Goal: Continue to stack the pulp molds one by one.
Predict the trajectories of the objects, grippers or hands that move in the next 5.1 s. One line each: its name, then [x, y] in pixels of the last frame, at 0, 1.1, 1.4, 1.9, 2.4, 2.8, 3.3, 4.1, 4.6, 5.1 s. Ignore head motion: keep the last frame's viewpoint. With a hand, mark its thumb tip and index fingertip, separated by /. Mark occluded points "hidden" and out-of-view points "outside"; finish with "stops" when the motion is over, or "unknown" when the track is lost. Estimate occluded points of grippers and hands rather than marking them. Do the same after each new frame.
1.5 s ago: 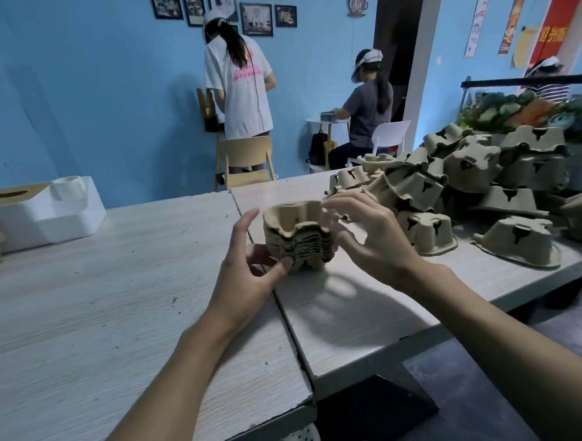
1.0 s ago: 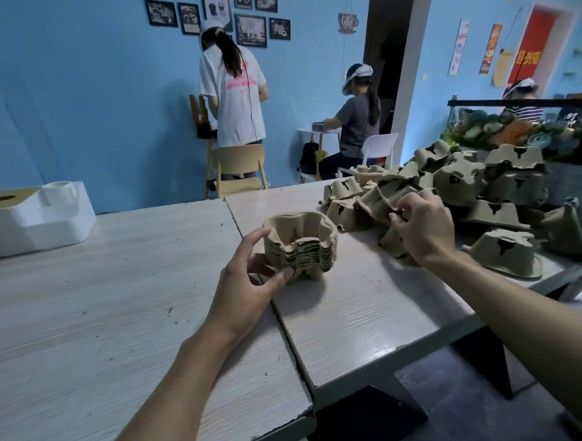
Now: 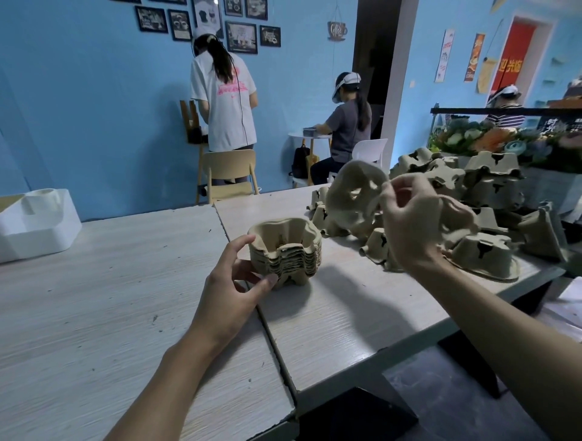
short stack of nested pulp molds: [286, 250] [281, 250] [287, 256] [292, 251] [296, 251] [296, 251] [289, 248] [289, 244] [292, 248] [298, 242]
brown pulp mold: [356, 195] [340, 209] [285, 217] hidden hidden hidden hidden hidden hidden hidden
brown pulp mold: [454, 220] [454, 220] [454, 220] [454, 220] [433, 235] [424, 210] [342, 228] [403, 229] [376, 202] hidden
left hand: [274, 278]/[257, 236] [270, 275]/[253, 237] [276, 277]/[246, 227] [280, 280]/[266, 236] [284, 280]/[268, 236] [284, 280]/[267, 238] [277, 275]/[262, 236] [291, 271]/[268, 233] [298, 270]/[265, 230] [302, 270]/[274, 223]
right hand: [386, 182]/[388, 184] [358, 231]/[358, 221] [314, 236]/[309, 227] [369, 247]/[370, 235] [433, 245]/[427, 239] [417, 230]/[415, 224] [342, 254]/[335, 246] [367, 252]/[357, 250] [325, 214]/[318, 217] [352, 229]/[354, 225]

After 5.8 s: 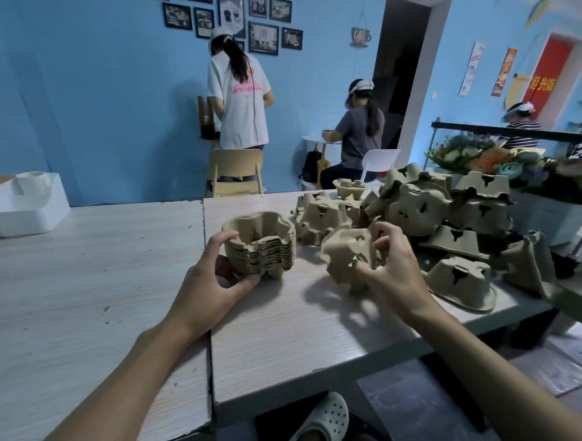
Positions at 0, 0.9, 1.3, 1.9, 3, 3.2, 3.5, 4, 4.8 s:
brown pulp mold: [350, 258] [364, 270] [316, 211] [261, 218] hidden hidden hidden hidden hidden
brown pulp mold: [324, 217] [324, 217] [324, 217] [324, 217] [317, 223] [315, 224] [318, 224] [321, 220] [269, 211]
left hand: [259, 279]/[243, 237] [259, 278]/[243, 236] [253, 272]/[238, 226] [253, 273]/[219, 212] [253, 273]/[239, 227] [251, 272]/[237, 227] [248, 271]/[232, 225] [248, 270]/[232, 225] [256, 278]/[221, 211]
right hand: [355, 263]/[371, 225] [347, 274]/[365, 244] [313, 213]/[330, 199] [261, 225]/[272, 198] [316, 229]/[333, 212] [310, 231]/[334, 210] [314, 239]/[332, 190] [309, 223]/[334, 198] [269, 227]/[289, 193]

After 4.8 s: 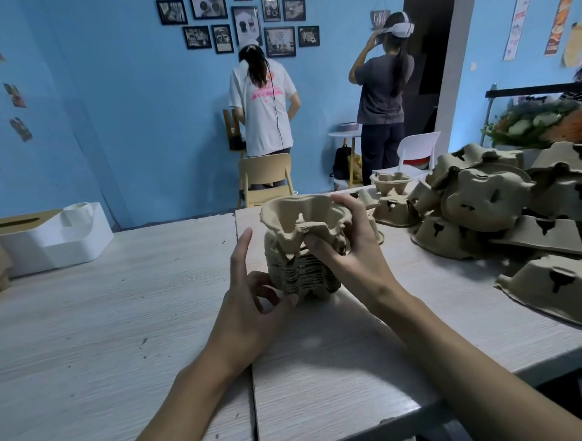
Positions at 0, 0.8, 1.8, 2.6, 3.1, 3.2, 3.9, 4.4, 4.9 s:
short stack of nested pulp molds: [303, 264] [303, 263] [303, 256] [288, 251] [290, 250] [289, 250] [294, 251] [305, 259] [301, 251]
brown pulp mold: hidden hidden [352, 232] [355, 249] [349, 225] [348, 226] [350, 190] [302, 230] hidden
brown pulp mold: [366, 199] [366, 199] [366, 199] [366, 199] [366, 199] [366, 199] [366, 199] [352, 212] [345, 219]
left hand: [297, 298]/[251, 227] [296, 296]/[247, 225] [300, 295]/[276, 238] [287, 289]/[260, 239] [287, 289]/[260, 239] [287, 289]/[260, 239] [291, 293]/[267, 242] [299, 294]/[268, 239] [295, 293]/[273, 242]
right hand: [306, 241]/[325, 198] [325, 236]/[313, 224] [339, 205]/[342, 205] [349, 238]/[354, 221] [348, 235]/[353, 187] [339, 241]/[344, 197] [346, 189]/[368, 169] [312, 230]/[315, 210] [342, 203]/[342, 205]

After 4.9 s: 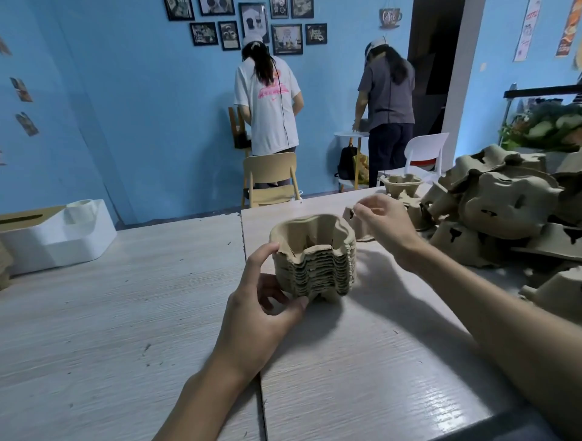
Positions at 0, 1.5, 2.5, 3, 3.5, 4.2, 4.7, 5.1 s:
short stack of nested pulp molds: [314, 256] [305, 253] [306, 254] [305, 254] [307, 254] [312, 260] [312, 258] [333, 263]
brown pulp mold: [361, 224] [374, 254] [369, 228] [372, 240] [382, 182] [318, 220] [313, 233] [353, 245]
left hand: [306, 301]/[284, 246] [301, 297]/[279, 245] [299, 297]/[277, 245] [299, 296]/[276, 244] [300, 297]/[279, 244] [305, 296]/[260, 233] [303, 296]/[263, 230] [333, 304]/[299, 231]
right hand: [355, 206]/[354, 208] [361, 239]/[368, 206] [356, 228]/[370, 195] [348, 241]/[370, 199] [372, 187]/[399, 165] [341, 231]/[330, 186] [336, 215]/[325, 197] [351, 245]/[340, 216]

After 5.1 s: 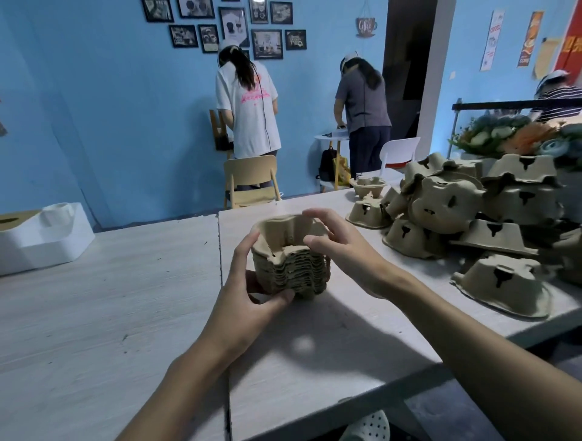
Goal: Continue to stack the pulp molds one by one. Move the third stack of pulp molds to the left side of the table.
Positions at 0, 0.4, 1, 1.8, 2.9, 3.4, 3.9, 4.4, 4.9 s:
short stack of nested pulp molds: [291, 256] [340, 271] [338, 272] [297, 281] [297, 284] [296, 282] [272, 274] outside outside
brown pulp mold: [503, 285] [503, 285] [483, 279] [392, 256] [313, 208] [294, 249] hidden hidden hidden
left hand: [292, 292]/[261, 229] [340, 307]/[308, 247] [337, 312]/[301, 246] [301, 325]/[260, 261] [301, 323]/[258, 260] [302, 324]/[252, 262] [272, 307]/[230, 256] outside outside
right hand: [305, 240]/[298, 215] [393, 251]/[383, 237] [483, 288]/[490, 266] [394, 282]/[409, 224] [319, 238]/[345, 186] [305, 273]/[315, 228] [291, 292]/[299, 235] outside/[8, 241] outside

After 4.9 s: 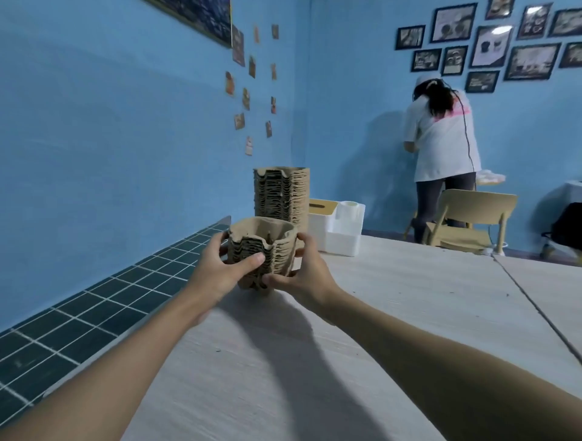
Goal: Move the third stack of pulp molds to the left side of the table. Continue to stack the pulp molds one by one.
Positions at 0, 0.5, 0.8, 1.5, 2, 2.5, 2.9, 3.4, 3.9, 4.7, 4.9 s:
left hand: [269, 258]/[243, 234] [257, 255]/[233, 236] [258, 274]/[233, 250] outside unknown
right hand: [264, 280]/[289, 232] [254, 285]/[280, 238] [307, 289]/[322, 244] outside unknown

